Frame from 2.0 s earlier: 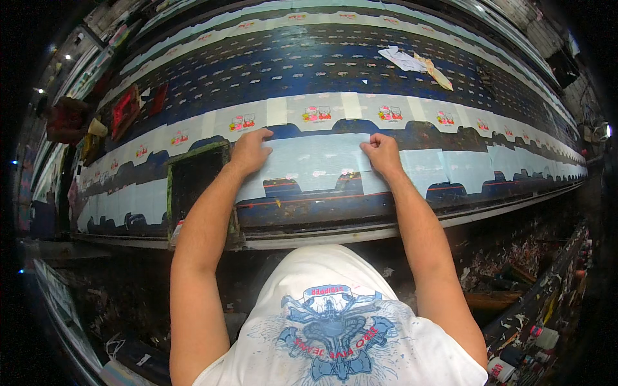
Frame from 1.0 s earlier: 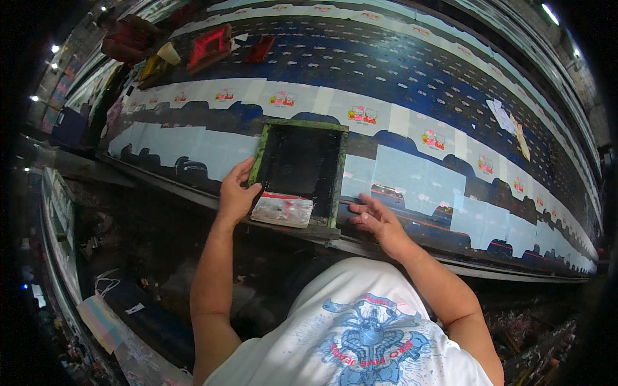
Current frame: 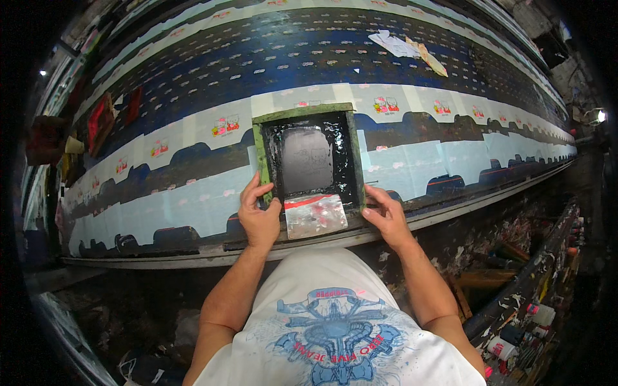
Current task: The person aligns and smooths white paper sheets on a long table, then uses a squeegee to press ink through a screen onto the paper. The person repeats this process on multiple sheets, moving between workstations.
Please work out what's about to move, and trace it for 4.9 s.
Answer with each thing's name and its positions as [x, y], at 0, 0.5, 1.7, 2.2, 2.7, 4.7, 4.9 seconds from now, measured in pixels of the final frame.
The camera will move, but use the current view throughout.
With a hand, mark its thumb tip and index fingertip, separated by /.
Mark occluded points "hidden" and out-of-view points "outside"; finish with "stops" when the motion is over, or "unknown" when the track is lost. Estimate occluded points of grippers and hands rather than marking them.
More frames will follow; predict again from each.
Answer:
green-framed printing screen with black ink: [309, 169] [309, 168] [305, 139] [308, 171] [308, 170] [320, 178] [316, 182]
metal squeegee with red stripe: [315, 216] [316, 212] [312, 192] [314, 216] [308, 213] [324, 265] [323, 272]
left hand: [273, 199]/[270, 187] [275, 199]/[271, 189] [260, 164]/[254, 154] [273, 198]/[267, 189] [275, 198]/[270, 189] [261, 221]/[245, 212] [263, 230]/[245, 222]
right hand: [362, 213]/[363, 185] [362, 213]/[361, 186] [368, 185]/[365, 151] [366, 209]/[361, 186] [339, 226]/[323, 212] [387, 151]/[363, 136] [343, 165]/[321, 157]

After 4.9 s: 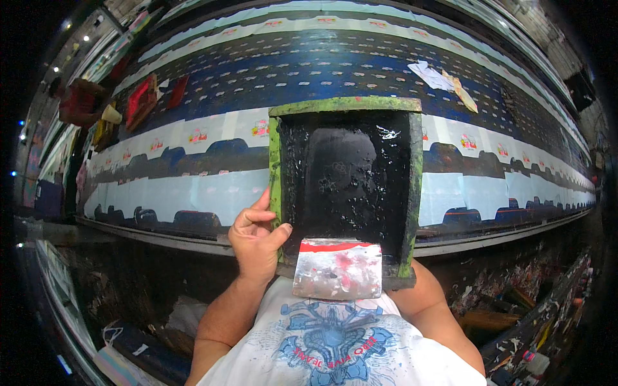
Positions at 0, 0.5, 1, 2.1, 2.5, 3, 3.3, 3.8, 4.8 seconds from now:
green-framed printing screen with black ink: [345, 188] [327, 180] [231, 146] [350, 194] [277, 133] [335, 177] stops
metal squeegee with red stripe: [338, 268] [326, 267] [245, 222] [336, 266] [286, 210] [339, 228] [342, 230] [330, 223] [338, 218]
left hand: [287, 227]/[272, 215] [269, 225]/[253, 215] [193, 205]/[177, 197] [292, 225]/[278, 212] [227, 181]/[210, 171] [296, 202]/[287, 193] [301, 206]/[294, 197] [303, 205]/[297, 194] [303, 204]/[300, 199]
right hand: [370, 181]/[351, 171] [336, 210]/[337, 205] [459, 273]/[460, 270] [424, 156]/[378, 136] [435, 156]/[399, 137] [383, 235]/[384, 213] [379, 239]/[387, 214] [355, 232]/[341, 217] [366, 221]/[348, 209]

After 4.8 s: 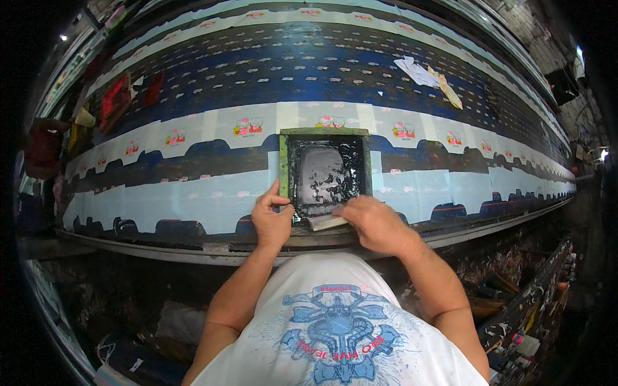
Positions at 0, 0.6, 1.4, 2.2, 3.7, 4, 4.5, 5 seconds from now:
green-framed printing screen with black ink: [325, 179] [325, 183] [323, 181] [196, 176] [162, 223] [161, 225] stops
metal squeegee with red stripe: [328, 221] [322, 147] [317, 226] [205, 242] [169, 260] [167, 255] stops
left hand: [289, 206]/[286, 201] [288, 206]/[286, 206] [286, 206]/[285, 204] [158, 219]/[145, 211] [149, 260]/[136, 248] [149, 259]/[135, 248] [137, 257]/[130, 250] [169, 301]/[172, 297]
right hand: [357, 223]/[338, 212] [347, 153]/[331, 142] [339, 241]/[326, 224] [412, 226]/[412, 217] [327, 269]/[334, 266] [422, 142]/[442, 111] [380, 154]/[377, 132] [387, 191]/[389, 188]

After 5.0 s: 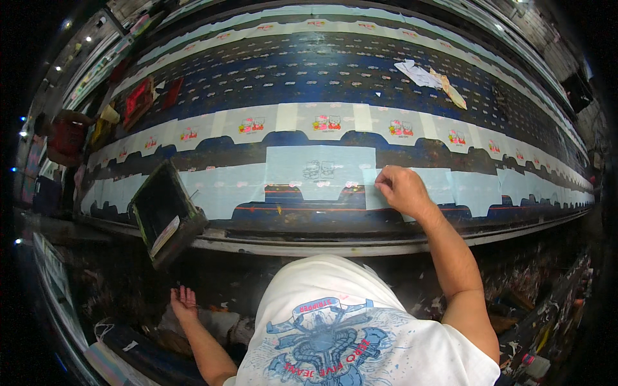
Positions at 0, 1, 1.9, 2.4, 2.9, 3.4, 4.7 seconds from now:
green-framed printing screen with black ink: [166, 212] [166, 212] [166, 212] [169, 213] [187, 198] [213, 203] [206, 203]
metal squeegee with red stripe: [165, 236] [165, 236] [165, 236] [170, 237] [186, 234] [212, 235] [206, 237]
left hand: [170, 288]/[175, 286] [216, 287]/[210, 285] [188, 285]/[184, 281] [164, 263]/[170, 255] [174, 256]/[178, 243] [199, 255]/[205, 244] [118, 191]/[119, 184]
right hand: [380, 185]/[381, 183] [381, 155]/[383, 153] [339, 188]/[337, 184] [264, 258]/[263, 253] [269, 303]/[268, 299] [215, 314]/[211, 311] [141, 187]/[142, 182]

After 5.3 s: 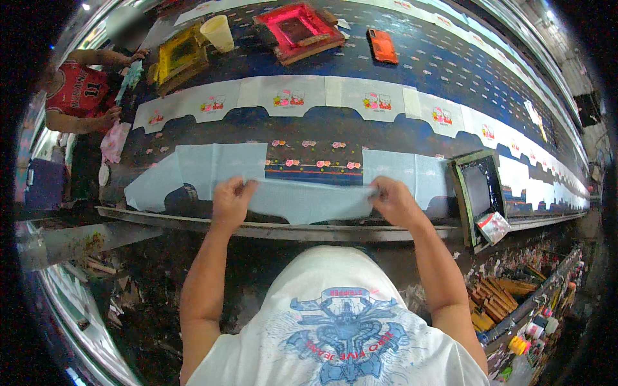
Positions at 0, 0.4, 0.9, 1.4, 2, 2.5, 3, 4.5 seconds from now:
pale blue-white cut sheet: [309, 202] [315, 153] [315, 145] [315, 143] stops
left hand: [252, 192]/[246, 191] [260, 134]/[254, 134] [258, 128]/[253, 129] [259, 129]/[254, 128] [319, 191]/[317, 148] [332, 179]/[314, 142] [396, 188]/[391, 165] [456, 212]/[450, 196]
right hand: [371, 200]/[370, 190] [368, 142]/[371, 149] [374, 133]/[376, 137] [373, 135]/[375, 138] [369, 130]/[374, 134] [442, 206]/[440, 196] [528, 226]/[527, 221] [504, 221]/[502, 213]

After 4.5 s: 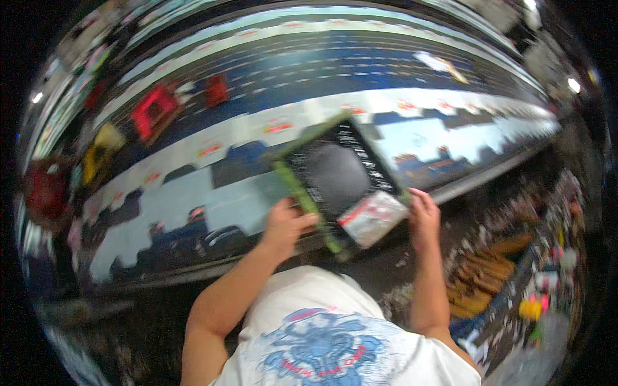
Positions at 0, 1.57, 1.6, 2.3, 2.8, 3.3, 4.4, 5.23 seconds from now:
green-framed printing screen with black ink: [340, 183] [103, 291] [105, 291] [114, 268] [110, 259] [115, 262] [145, 214] [139, 149]
metal squeegee with red stripe: [373, 218] [115, 306] [117, 305] [121, 278] [122, 269] [125, 269] [152, 255] [134, 200]
left hand: [316, 216]/[310, 201] [106, 313]/[106, 321] [106, 312]/[108, 322] [108, 288]/[111, 298] [121, 288]/[113, 283] [128, 290]/[113, 283] [131, 249]/[124, 234] [122, 185]/[107, 169]
right hand: [413, 198]/[409, 190] [226, 249]/[215, 231] [223, 251]/[211, 232] [217, 251]/[209, 232] [212, 252]/[203, 230] [210, 252]/[203, 230] [189, 235]/[188, 219] [186, 190]/[191, 158]

